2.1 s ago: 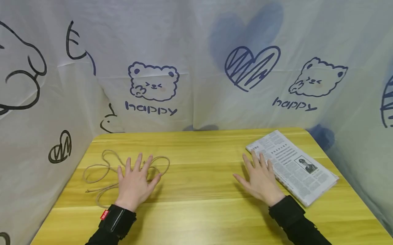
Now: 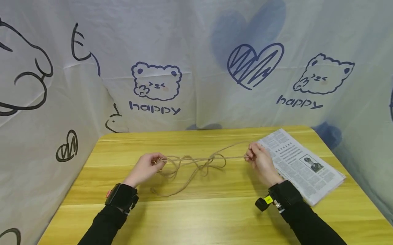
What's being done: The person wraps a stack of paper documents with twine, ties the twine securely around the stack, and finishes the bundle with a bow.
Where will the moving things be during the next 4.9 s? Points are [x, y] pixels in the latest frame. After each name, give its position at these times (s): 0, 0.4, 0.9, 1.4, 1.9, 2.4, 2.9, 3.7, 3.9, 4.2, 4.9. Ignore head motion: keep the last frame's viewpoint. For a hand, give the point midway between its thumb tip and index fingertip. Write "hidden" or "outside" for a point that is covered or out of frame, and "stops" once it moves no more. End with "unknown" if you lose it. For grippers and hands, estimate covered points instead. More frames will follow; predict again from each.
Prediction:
brown twine: [200, 163] [200, 156] [199, 156] [206, 172] [203, 171] [206, 166] [205, 171] [194, 148] [197, 151] [197, 164] [200, 168]
left hand: [167, 159] [139, 152] [125, 144] [142, 161] [176, 178] [166, 179] [172, 178] [127, 141] [120, 138] [123, 141] [139, 146]
right hand: [247, 145] [266, 134] [277, 131] [265, 141] [219, 169] [224, 163] [226, 163] [251, 136] [256, 133] [259, 135] [223, 161]

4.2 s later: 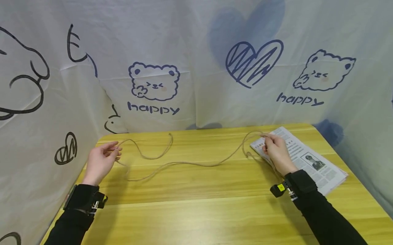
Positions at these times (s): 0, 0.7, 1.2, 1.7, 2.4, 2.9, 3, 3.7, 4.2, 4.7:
brown twine: [196, 164] [200, 168] [200, 169] [199, 169] [199, 158] [193, 152] [192, 152] [199, 144] [202, 151] [204, 142]
left hand: [122, 143] [138, 147] [135, 153] [148, 168] [153, 181] [105, 181] [116, 176] [153, 165] [176, 162] unknown
right hand: [259, 134] [223, 161] [227, 163] [219, 159] [220, 158] [234, 140] [234, 141] [229, 145] [196, 164] [211, 147]

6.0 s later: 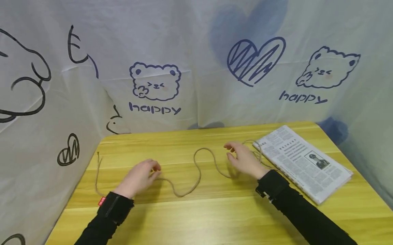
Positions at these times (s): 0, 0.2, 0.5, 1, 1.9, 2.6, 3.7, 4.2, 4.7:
brown twine: [203, 150] [203, 150] [207, 149] [200, 169] [210, 170] [243, 150] [204, 156] [203, 156] [206, 165]
left hand: [161, 171] [186, 179] [175, 177] unknown
right hand: [221, 152] [228, 163] [236, 170] [246, 161] [233, 168] [251, 149] [251, 154] [252, 174] [270, 181]

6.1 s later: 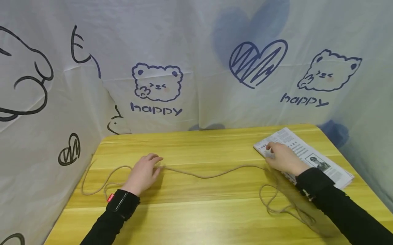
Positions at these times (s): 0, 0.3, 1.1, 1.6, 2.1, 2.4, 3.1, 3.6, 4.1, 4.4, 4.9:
stack of folded newspapers: [303, 163] [303, 164] [298, 150] [255, 140] [234, 144] [230, 144] [224, 176] [215, 169] [209, 171] [210, 179] [211, 179]
left hand: [164, 162] [184, 167] [190, 165] [202, 143] [203, 141] [199, 140] [190, 147] [177, 144] [182, 162] [178, 168] [182, 172]
right hand: [261, 153] [275, 163] [282, 151] [250, 147] [229, 157] [233, 151] [236, 159] [231, 154] [230, 167] [235, 166] [232, 171]

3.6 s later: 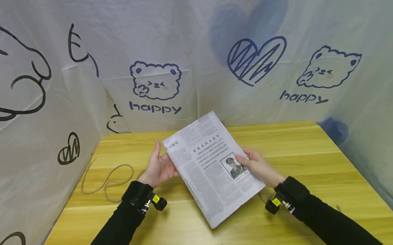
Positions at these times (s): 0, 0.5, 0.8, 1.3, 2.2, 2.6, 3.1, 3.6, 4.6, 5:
brown twine: [123, 181] [123, 181] [123, 181] [123, 181] [123, 181] [180, 172] [180, 168] [262, 166] [233, 172] [235, 173]
stack of folded newspapers: [214, 167] [208, 170] [209, 177] [210, 177] [220, 176] stops
left hand: [176, 143] [182, 160] [178, 166] [182, 170] [137, 170] [125, 179] [145, 158] [222, 124] [205, 162] [231, 187]
right hand: [230, 152] [229, 165] [234, 164] [231, 169] [261, 172] [277, 177] [279, 174] [273, 166] [248, 155] [249, 150]

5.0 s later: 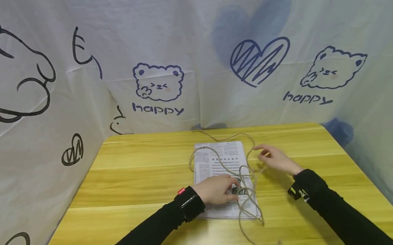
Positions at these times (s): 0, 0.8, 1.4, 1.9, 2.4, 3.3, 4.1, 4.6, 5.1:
brown twine: [238, 175] [235, 176] [214, 164] [216, 165] [219, 163] [220, 178] [220, 180] [218, 175] [219, 178]
left hand: [234, 189] [216, 172] [159, 142] [133, 144] [149, 159] [194, 177] [190, 184] [167, 171] [148, 171]
right hand: [252, 151] [254, 165] [274, 148] [294, 152] unknown

